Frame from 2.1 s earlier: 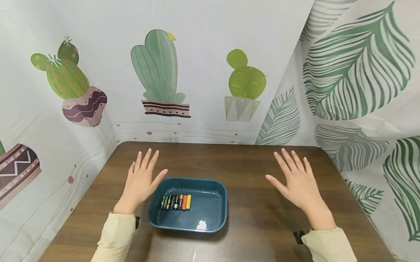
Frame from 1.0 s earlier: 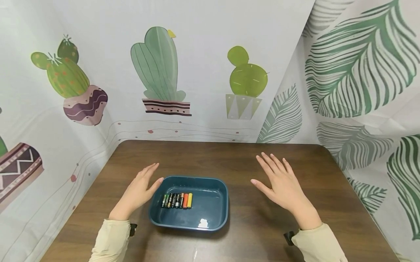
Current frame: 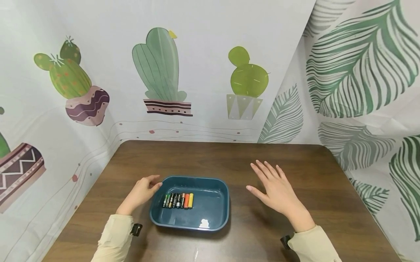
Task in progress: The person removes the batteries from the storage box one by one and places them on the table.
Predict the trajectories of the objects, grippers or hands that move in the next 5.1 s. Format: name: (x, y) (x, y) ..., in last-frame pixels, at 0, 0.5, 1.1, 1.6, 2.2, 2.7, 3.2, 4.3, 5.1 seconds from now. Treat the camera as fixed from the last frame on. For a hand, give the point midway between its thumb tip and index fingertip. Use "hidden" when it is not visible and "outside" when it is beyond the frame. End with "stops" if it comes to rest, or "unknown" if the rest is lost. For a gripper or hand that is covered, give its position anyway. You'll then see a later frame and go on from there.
right hand: (251, 176) (251, 180) (246, 179) (236, 175) (221, 170) (206, 170) (195, 177) (187, 200) (189, 205)

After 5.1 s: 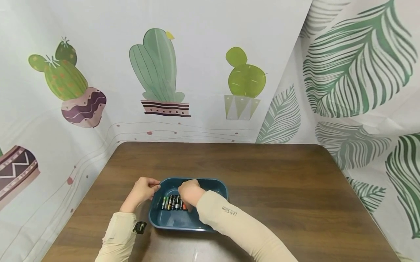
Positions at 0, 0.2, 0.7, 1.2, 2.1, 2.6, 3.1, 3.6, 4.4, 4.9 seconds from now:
yellow battery: hidden hidden hidden hidden (200, 195) (213, 189) (229, 185) (237, 191) (235, 200) (235, 200)
right hand: (188, 206) (189, 206) (189, 206) (188, 205) (202, 198) (216, 191) (231, 188) (239, 195) (238, 201) (238, 202)

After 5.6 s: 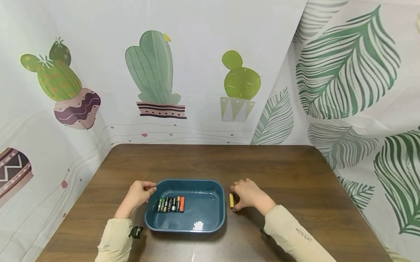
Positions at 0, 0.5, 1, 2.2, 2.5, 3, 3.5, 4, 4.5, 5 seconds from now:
right hand: (235, 203) (232, 192) (218, 183) (182, 194) (182, 200) (181, 205) (181, 208) (181, 207) (183, 206) (180, 197)

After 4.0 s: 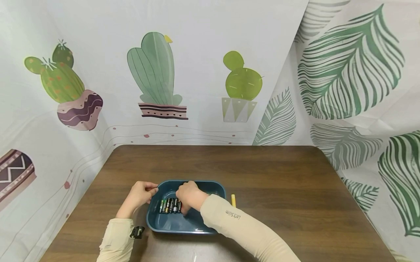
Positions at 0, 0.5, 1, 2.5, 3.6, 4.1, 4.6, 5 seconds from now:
orange-red battery: hidden hidden (183, 197) (218, 179) (237, 196) (238, 200) stops
right hand: (183, 208) (185, 207) (182, 198) (220, 182) (239, 199) (240, 203) stops

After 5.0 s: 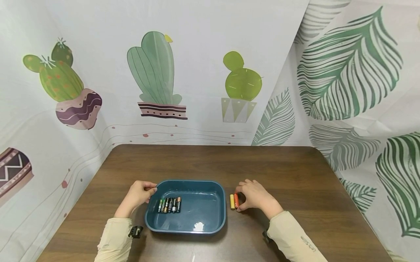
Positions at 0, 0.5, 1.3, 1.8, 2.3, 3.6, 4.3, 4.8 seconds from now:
right hand: (238, 204) (238, 205) (232, 189) (210, 183) (188, 186) (178, 209) (180, 208) (183, 204)

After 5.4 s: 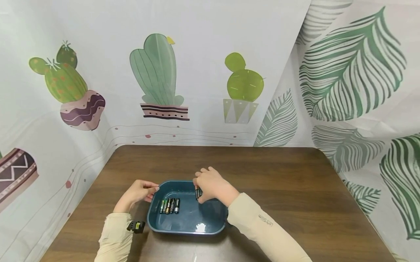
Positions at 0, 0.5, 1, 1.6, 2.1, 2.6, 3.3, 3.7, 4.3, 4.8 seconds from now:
black and copper battery: (198, 192) (210, 188) (224, 186) (239, 193) (242, 201) stops
right hand: (199, 197) (212, 193) (225, 190) (240, 196) (244, 203) (243, 204) (244, 205) (245, 205) (246, 203) (234, 190)

